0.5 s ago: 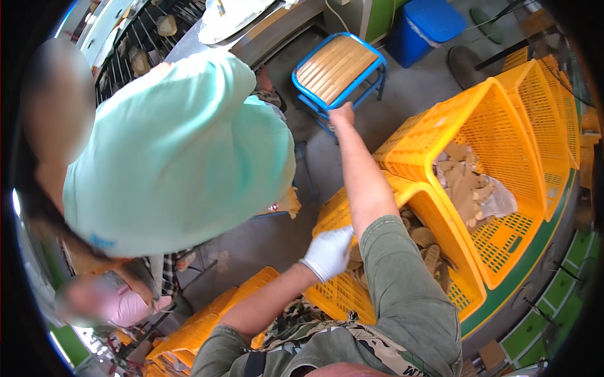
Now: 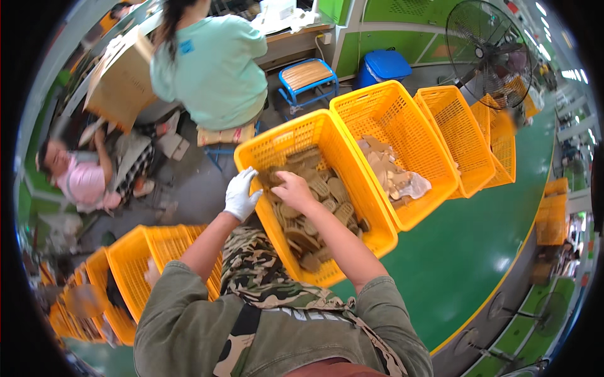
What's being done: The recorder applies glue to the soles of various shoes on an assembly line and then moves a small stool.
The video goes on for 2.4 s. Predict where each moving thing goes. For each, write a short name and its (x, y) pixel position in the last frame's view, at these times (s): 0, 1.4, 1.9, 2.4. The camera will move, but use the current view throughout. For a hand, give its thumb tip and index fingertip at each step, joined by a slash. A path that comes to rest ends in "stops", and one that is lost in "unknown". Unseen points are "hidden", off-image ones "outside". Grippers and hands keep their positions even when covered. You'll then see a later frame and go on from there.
left hand: (259, 191)/(255, 174) outside outside outside
right hand: (273, 188)/(278, 173) outside outside outside

